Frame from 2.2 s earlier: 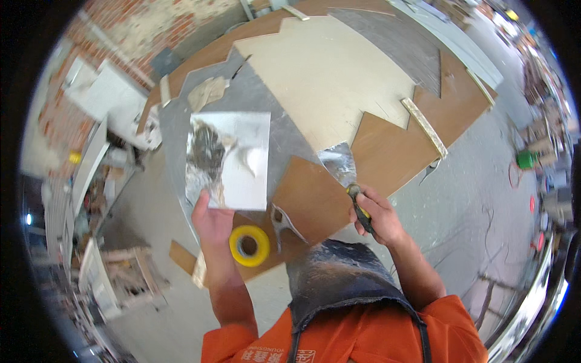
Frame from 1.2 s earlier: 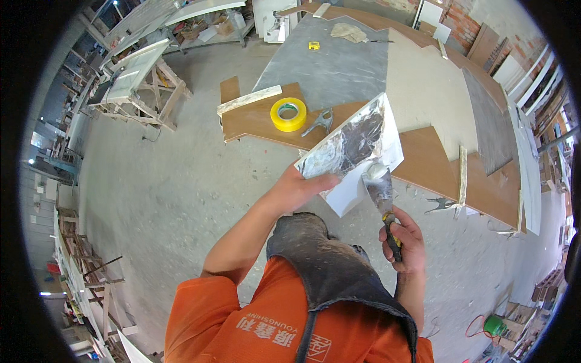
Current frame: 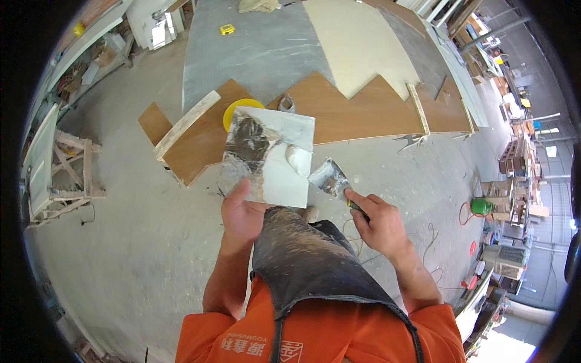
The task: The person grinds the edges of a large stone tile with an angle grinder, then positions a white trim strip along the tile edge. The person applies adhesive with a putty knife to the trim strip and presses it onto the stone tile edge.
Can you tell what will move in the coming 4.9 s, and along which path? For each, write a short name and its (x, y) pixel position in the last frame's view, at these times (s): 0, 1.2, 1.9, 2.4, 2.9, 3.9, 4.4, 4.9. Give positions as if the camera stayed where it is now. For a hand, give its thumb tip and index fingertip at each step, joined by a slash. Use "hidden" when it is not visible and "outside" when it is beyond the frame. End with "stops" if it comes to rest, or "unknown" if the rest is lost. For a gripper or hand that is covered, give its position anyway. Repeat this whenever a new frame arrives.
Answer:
square marbled mixing tile: (268, 157) (344, 133) (344, 124) (346, 120) (346, 123) hidden hidden hidden
putty knife with black and yellow handle: (345, 194) (411, 157) (433, 151) (436, 195) (413, 189) (273, 195) (252, 163) (252, 160)
left hand: (243, 183)/(253, 160) (322, 147)/(310, 124) (333, 128)/(332, 121) (344, 128)/(340, 123) (343, 144)/(342, 149) (206, 184)/(207, 164) (214, 170)/(218, 158) (216, 169)/(219, 159)
right hand: (358, 213)/(352, 190) (422, 167)/(421, 152) (432, 165)/(434, 151) (437, 201)/(436, 193) (415, 195)/(410, 191) (258, 198)/(263, 199) (228, 160)/(238, 161) (230, 158)/(238, 158)

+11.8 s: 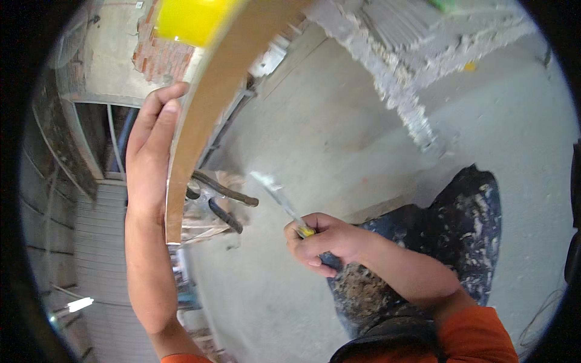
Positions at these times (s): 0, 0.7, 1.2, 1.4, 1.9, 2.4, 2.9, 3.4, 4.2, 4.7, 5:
putty knife with black and yellow handle: (299, 224) (268, 218) (353, 209) (422, 213) hidden hidden hidden hidden hidden hidden hidden
right hand: (293, 242)/(307, 253) (261, 248)/(263, 247) (351, 222)/(352, 215) (409, 225)/(412, 223) unknown

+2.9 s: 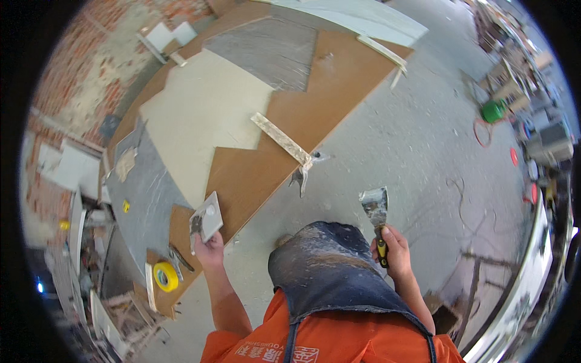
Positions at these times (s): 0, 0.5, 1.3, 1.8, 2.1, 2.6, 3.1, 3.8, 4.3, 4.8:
square marbled mixing tile: (206, 221) (321, 127) (482, 71) (515, 100) (555, 130) (571, 160) hidden (572, 179) (573, 188) (572, 191)
putty knife with black and yellow handle: (379, 229) (432, 168) (488, 156) (533, 168) (528, 197) (568, 190) (563, 174) (566, 177) (569, 183) (568, 181)
left hand: (195, 232)/(202, 224) (272, 165)/(287, 138) (431, 53)/(440, 70) (481, 66)/(488, 86) (537, 96)/(540, 116) (560, 138)/(559, 152) (567, 141)/(568, 151) (569, 167)/(566, 179) (571, 175)/(568, 185) (573, 179)/(569, 189)
right hand: (387, 228)/(375, 228) (437, 180)/(433, 163) (488, 183)/(491, 162) (534, 193)/(527, 177) (531, 203)/(525, 195) (569, 188)/(566, 190) (564, 172)/(561, 176) (563, 170)/(567, 177) (568, 176)/(569, 184) (568, 174)/(568, 181)

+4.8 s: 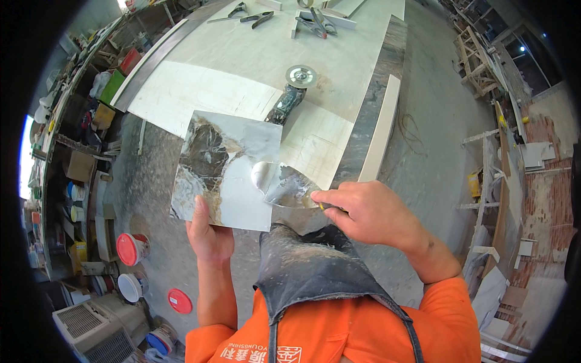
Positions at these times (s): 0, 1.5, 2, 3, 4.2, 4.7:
square marbled mixing tile: (227, 170) (200, 122) stops
putty knife with black and yellow handle: (310, 197) (406, 122) (401, 108) (400, 116) (395, 139) (383, 146)
left hand: (192, 198)/(207, 178) (370, 132)/(371, 117) (370, 129)/(372, 119) (369, 129)/(372, 119) (375, 126)/(376, 116) (375, 127)/(375, 116)
right hand: (333, 213)/(320, 198) (410, 124)/(403, 120) (404, 109)/(397, 107) (402, 120)/(397, 116) (400, 143)/(393, 137) (384, 151)/(381, 147)

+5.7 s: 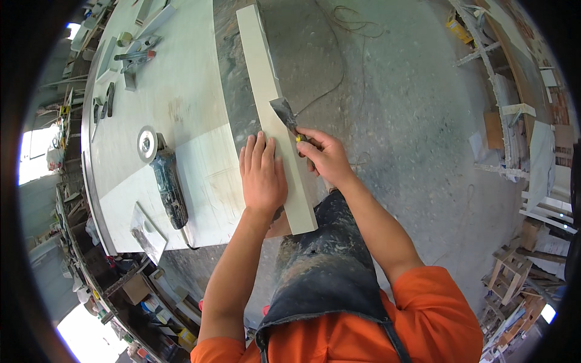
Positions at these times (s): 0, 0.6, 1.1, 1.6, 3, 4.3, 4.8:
square marbled mixing tile: (148, 234) (148, 234) (151, 231) (149, 228) (148, 234) (148, 234) (130, 248)
putty knife with black and yellow handle: (297, 135) (341, 148) (161, 222) (164, 216) (329, 202) (179, 256) (151, 253)
left hand: (276, 159)/(271, 138) (263, 189)/(248, 169) (179, 238)/(166, 243) (176, 237)/(168, 243) (296, 226)/(290, 192) (165, 243)/(173, 231) (129, 253)/(135, 239)
right hand: (302, 146)/(298, 132) (335, 166)/(334, 150) (169, 224)/(163, 216) (168, 215)/(170, 212) (334, 215)/(331, 201) (190, 267)/(181, 254) (156, 262)/(151, 249)

